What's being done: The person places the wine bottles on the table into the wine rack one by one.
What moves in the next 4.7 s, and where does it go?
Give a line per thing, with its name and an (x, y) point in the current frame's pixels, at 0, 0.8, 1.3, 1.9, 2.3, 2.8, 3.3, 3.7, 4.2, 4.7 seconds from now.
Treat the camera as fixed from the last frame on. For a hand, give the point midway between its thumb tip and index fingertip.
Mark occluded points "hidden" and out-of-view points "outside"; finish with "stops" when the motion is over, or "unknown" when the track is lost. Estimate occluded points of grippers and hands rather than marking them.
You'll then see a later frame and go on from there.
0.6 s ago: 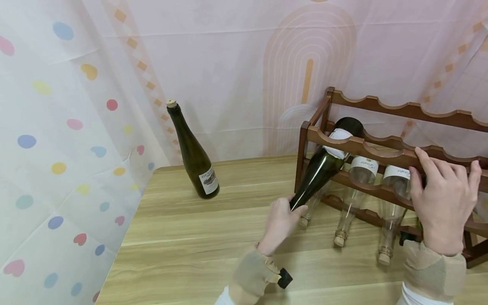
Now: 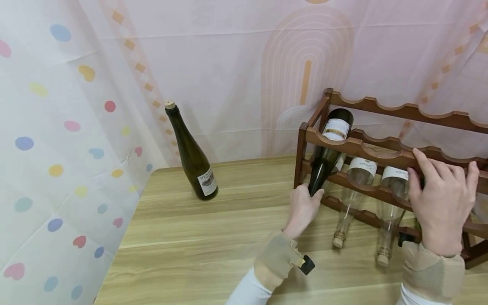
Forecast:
left hand: (307, 191) (312, 181) (310, 177) (311, 176) (311, 178) (302, 172) (227, 148) (178, 137) (177, 135) (173, 145)

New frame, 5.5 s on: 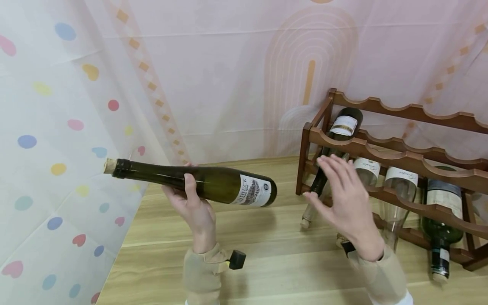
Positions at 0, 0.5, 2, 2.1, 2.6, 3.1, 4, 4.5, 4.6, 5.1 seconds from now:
green wine bottle with building picture label: (202, 182) (228, 189) (271, 186) (272, 187) (276, 191) (290, 194) (308, 202) (320, 207) (319, 208) (331, 212)
left hand: (172, 170) (184, 174) (224, 183) (226, 185) (226, 198) (241, 208) (258, 229) (270, 238) (271, 240) (288, 245)
right hand: (300, 176) (264, 200) (297, 190) (297, 191) (302, 193) (316, 188) (402, 162) stops

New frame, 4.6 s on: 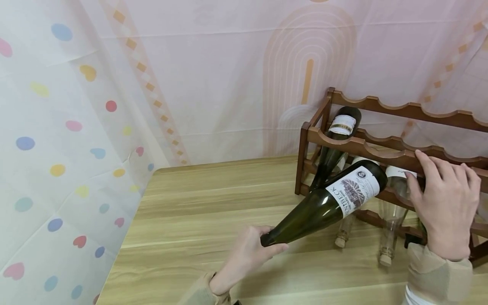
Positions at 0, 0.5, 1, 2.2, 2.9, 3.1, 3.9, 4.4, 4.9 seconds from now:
green wine bottle with building picture label: (320, 208) (331, 211) (346, 208) (366, 180) (370, 167) (370, 165) stops
left hand: (273, 240) (290, 245) (312, 248) (350, 222) (355, 202) stops

